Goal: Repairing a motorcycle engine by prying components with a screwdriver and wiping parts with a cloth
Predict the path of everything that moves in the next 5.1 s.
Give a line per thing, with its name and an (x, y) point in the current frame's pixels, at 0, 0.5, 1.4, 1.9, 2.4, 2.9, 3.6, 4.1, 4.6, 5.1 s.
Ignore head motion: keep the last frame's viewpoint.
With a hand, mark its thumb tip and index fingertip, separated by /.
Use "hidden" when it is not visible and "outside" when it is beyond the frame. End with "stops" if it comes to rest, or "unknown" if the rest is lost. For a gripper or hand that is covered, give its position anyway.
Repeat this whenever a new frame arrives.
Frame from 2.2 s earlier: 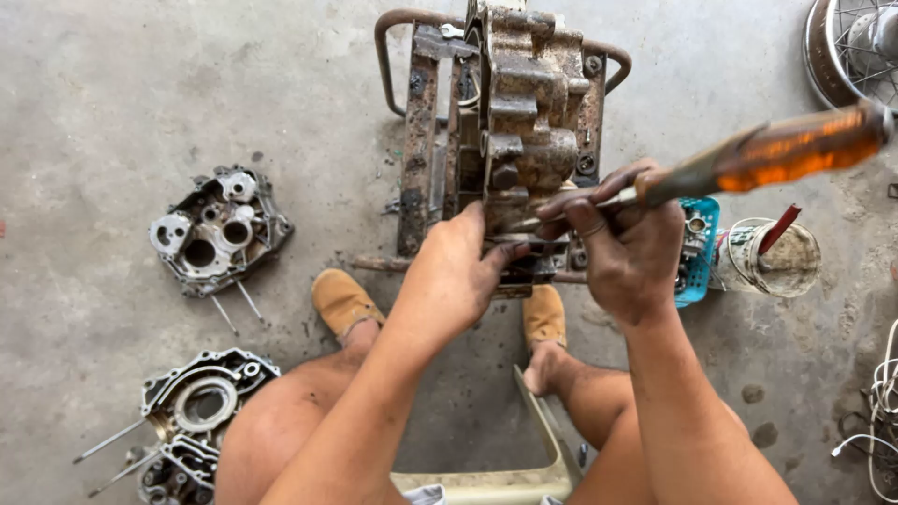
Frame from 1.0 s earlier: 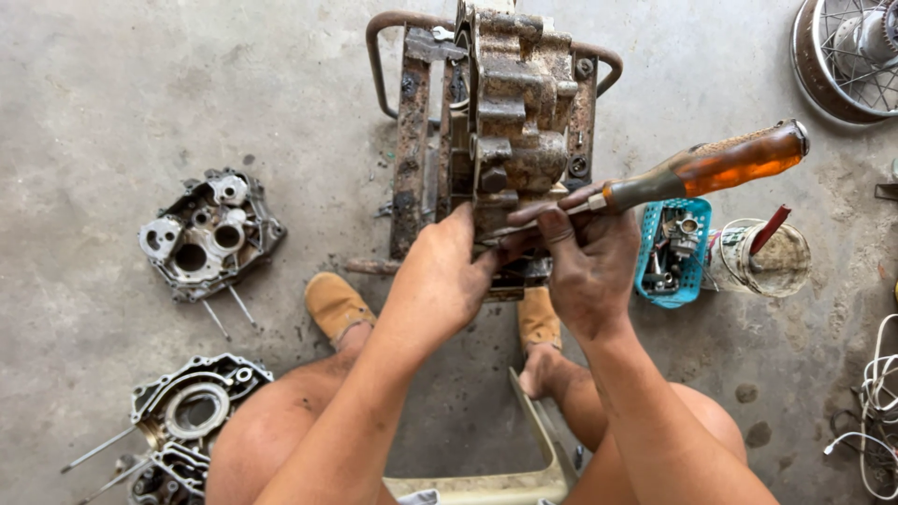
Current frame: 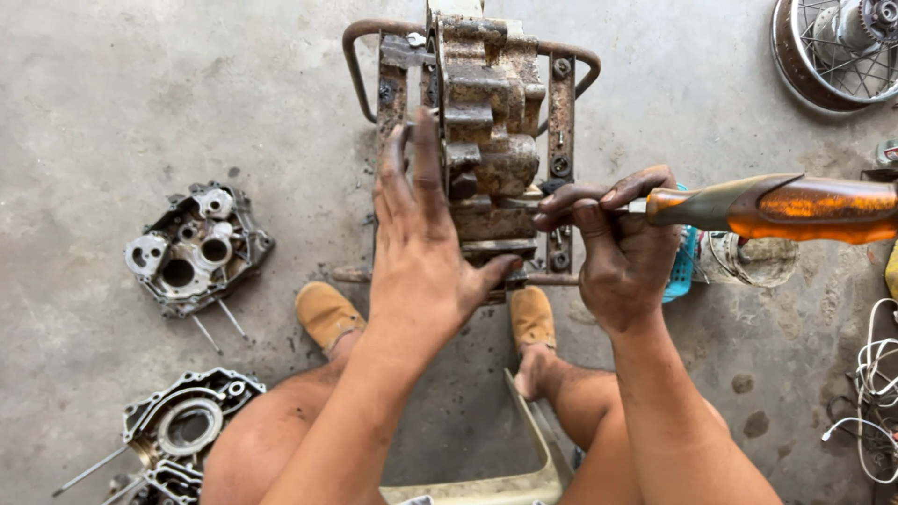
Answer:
orange-handled screwdriver: (688, 208) (692, 191) (671, 183) (689, 168) (694, 187) (694, 199) (665, 214) (669, 222) (702, 201) (697, 175)
left hand: (524, 264)/(417, 125) (521, 261)/(478, 148) (522, 271)/(469, 136) (512, 243)/(471, 132) (477, 216)/(435, 150) (469, 220)/(435, 149) (465, 218)/(424, 148) (498, 201)/(433, 143) (502, 205)/(416, 132) (497, 212)/(467, 123)
right hand: (580, 206)/(621, 200) (587, 196)/(613, 191) (563, 200)/(595, 192) (585, 181)/(614, 174) (585, 186)/(625, 181) (586, 189)/(621, 187) (546, 200)/(589, 198) (551, 200)/(595, 201) (592, 178)/(632, 179) (591, 159)/(613, 159)

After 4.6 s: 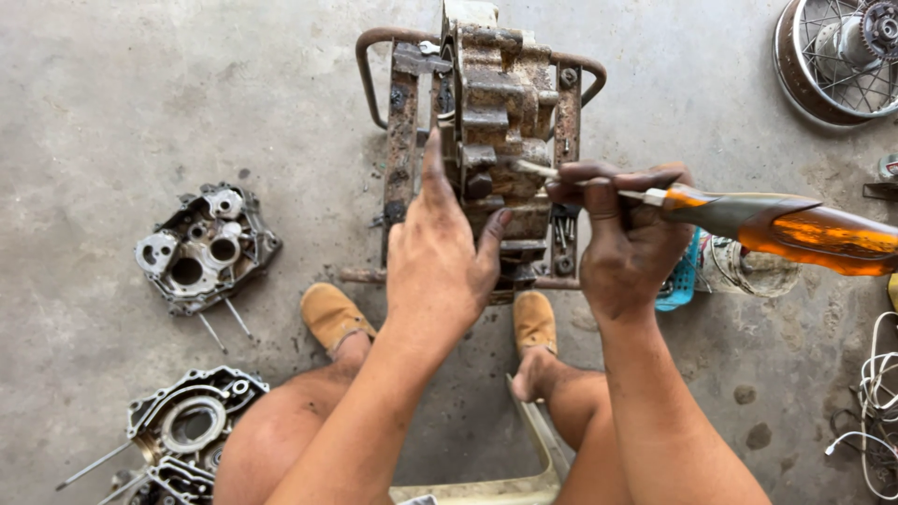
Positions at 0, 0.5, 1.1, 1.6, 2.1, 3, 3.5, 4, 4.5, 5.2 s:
orange-handled screwdriver: (702, 208) (697, 182) (698, 180) (712, 181) (689, 214) (665, 276) (677, 251) (699, 229) (670, 221) (698, 199)
left hand: (506, 211)/(423, 138) (501, 217)/(472, 130) (495, 218)/(467, 131) (499, 216)/(471, 123) (494, 273)/(478, 127) (494, 267)/(471, 141) (508, 270)/(467, 136) (484, 281)/(470, 125) (465, 270)/(480, 128) (503, 281)/(497, 126)
right hand: (595, 185)/(634, 186) (593, 166)/(615, 166) (582, 162)/(614, 164) (600, 174)/(630, 170) (587, 225)/(620, 219) (561, 257)/(593, 259) (573, 246)/(601, 240) (587, 234)/(629, 226) (555, 229)/(591, 223) (591, 220)/(621, 210)

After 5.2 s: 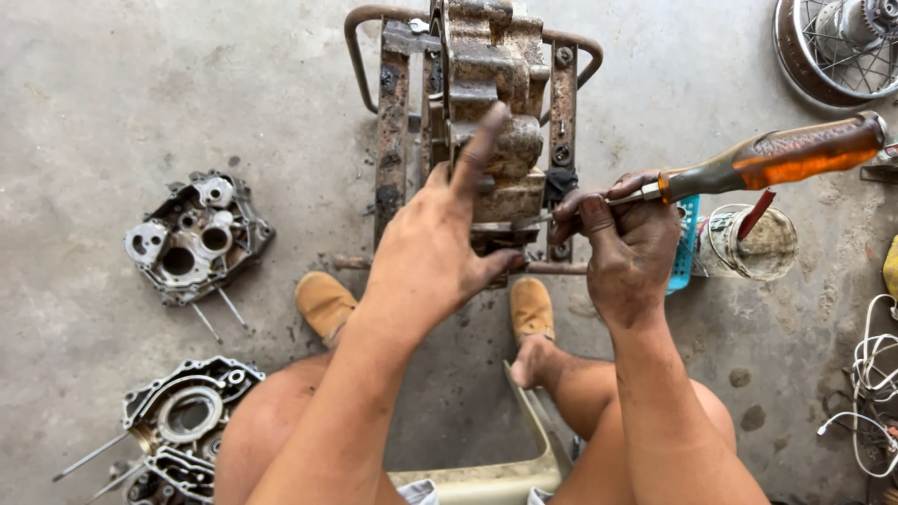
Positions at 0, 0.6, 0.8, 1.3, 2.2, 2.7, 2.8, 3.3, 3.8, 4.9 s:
orange-handled screwdriver: (696, 180) (673, 179) (678, 165) (651, 163) (723, 194) (700, 190) (695, 186) (670, 229) (699, 235) (726, 198)
left hand: (498, 267)/(489, 106) (528, 250)/(504, 137) (506, 255)/(496, 139) (527, 238)/(510, 135) (537, 236)/(506, 119) (519, 243)/(509, 122) (517, 244)/(510, 124) (515, 244)/(517, 123) (526, 241)/(518, 124) (537, 240)/(509, 119)
right hand: (587, 203)/(618, 192) (564, 203)/(597, 197) (577, 199)/(608, 192) (553, 194)/(574, 192) (600, 194)/(639, 196) (574, 189)/(612, 191) (572, 186)/(607, 188) (544, 199)/(576, 207) (576, 199)/(616, 206) (602, 195)/(645, 198)

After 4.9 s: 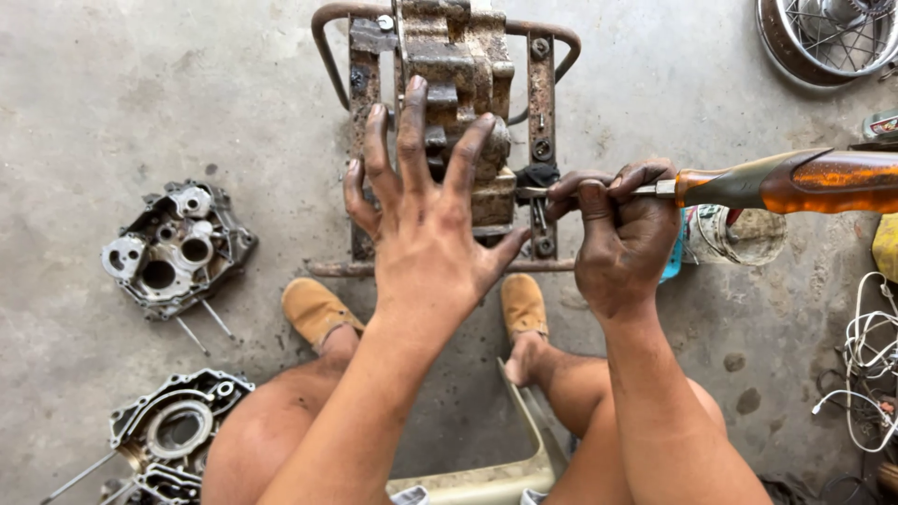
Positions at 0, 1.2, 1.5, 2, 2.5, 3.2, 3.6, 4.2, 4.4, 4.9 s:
orange-handled screwdriver: (709, 188) (704, 186) (709, 189) (691, 204) (697, 204) (689, 182) (702, 169) (661, 161) (685, 179) (678, 161)
left hand: (521, 236)/(484, 114) (508, 230)/(486, 111) (514, 228)/(491, 113) (523, 226)/(496, 117) (517, 228)/(492, 116) (506, 233)/(484, 111) (485, 255)/(489, 116) (498, 249)/(488, 116) (489, 252)/(491, 117) (497, 250)/(492, 118)
right hand: (583, 189)/(626, 191) (578, 186)/(615, 190) (584, 184)/(622, 190) (558, 198)/(601, 201) (566, 196)/(605, 203) (566, 180)/(601, 190) (568, 190)/(605, 194) (528, 212)/(566, 201) (557, 214)/(592, 212) (554, 210)/(588, 206)

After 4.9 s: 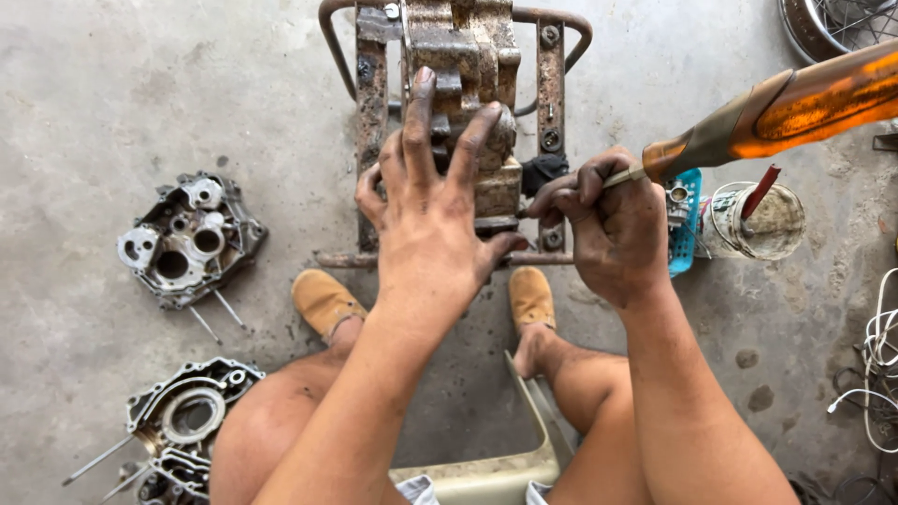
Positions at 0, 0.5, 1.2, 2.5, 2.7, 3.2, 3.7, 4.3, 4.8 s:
orange-handled screwdriver: (685, 150) (660, 146) (619, 165) (689, 133) (697, 165) (715, 163) (721, 209) (703, 194) (710, 134)
grimy engine crankcase half: (462, 108) (472, 122) (474, 115) (445, 111) (446, 108) (447, 79) (445, 66) (459, 70) (464, 75)
left hand: (502, 242)/(496, 108) (441, 247)/(391, 122) (449, 237)/(438, 217) (421, 205)/(392, 180) (435, 178)/(433, 177) (477, 160)/(449, 132) (470, 129)/(444, 116) (471, 125)/(456, 116) (445, 134)/(449, 126)
right hand: (559, 201)/(593, 197) (535, 189)/(567, 190) (549, 187)/(553, 184) (590, 165)/(595, 150) (581, 163)/(584, 167) (580, 144)/(600, 156) (594, 150)/(620, 167) (570, 142)/(595, 162) (545, 139)/(575, 153)

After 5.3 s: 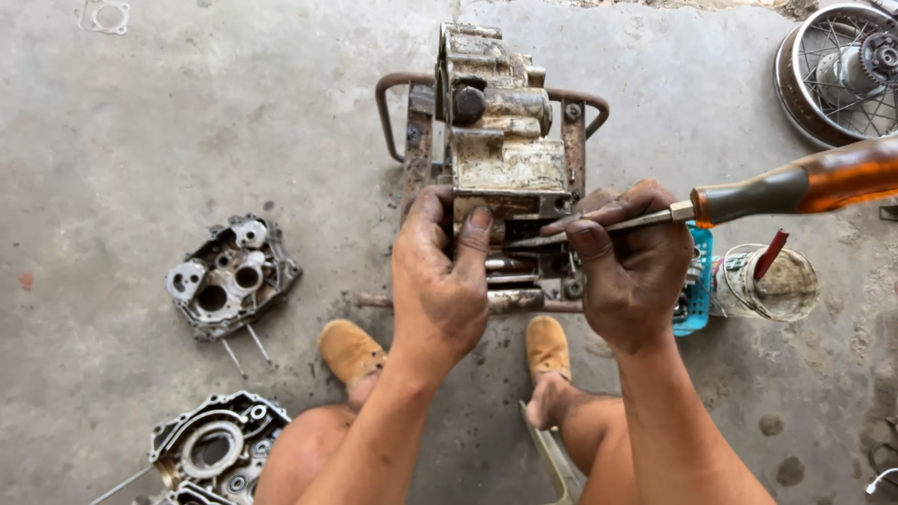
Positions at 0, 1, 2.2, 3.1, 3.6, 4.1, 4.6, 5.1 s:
orange-handled screwdriver: (709, 206) (716, 265) (698, 212) (716, 226) (690, 210) (676, 222) (710, 222) (707, 227)
grimy engine crankcase half: (505, 163) (511, 166) (502, 179) (515, 184) (514, 176) (508, 174) stops
left hand: (484, 213)/(485, 208) (490, 221)/(490, 218) (552, 330)/(482, 211) (572, 323)/(496, 211) (564, 315)/(490, 205) (557, 313)/(489, 200) (557, 320)/(484, 199) (560, 313)/(481, 196)
right hand: (575, 224)/(596, 229) (589, 229)/(603, 248) (570, 211)/(594, 227) (581, 222)/(606, 233) (564, 214)/(584, 236) (546, 244)/(565, 257) (579, 244)/(606, 253) (584, 240)/(610, 256)

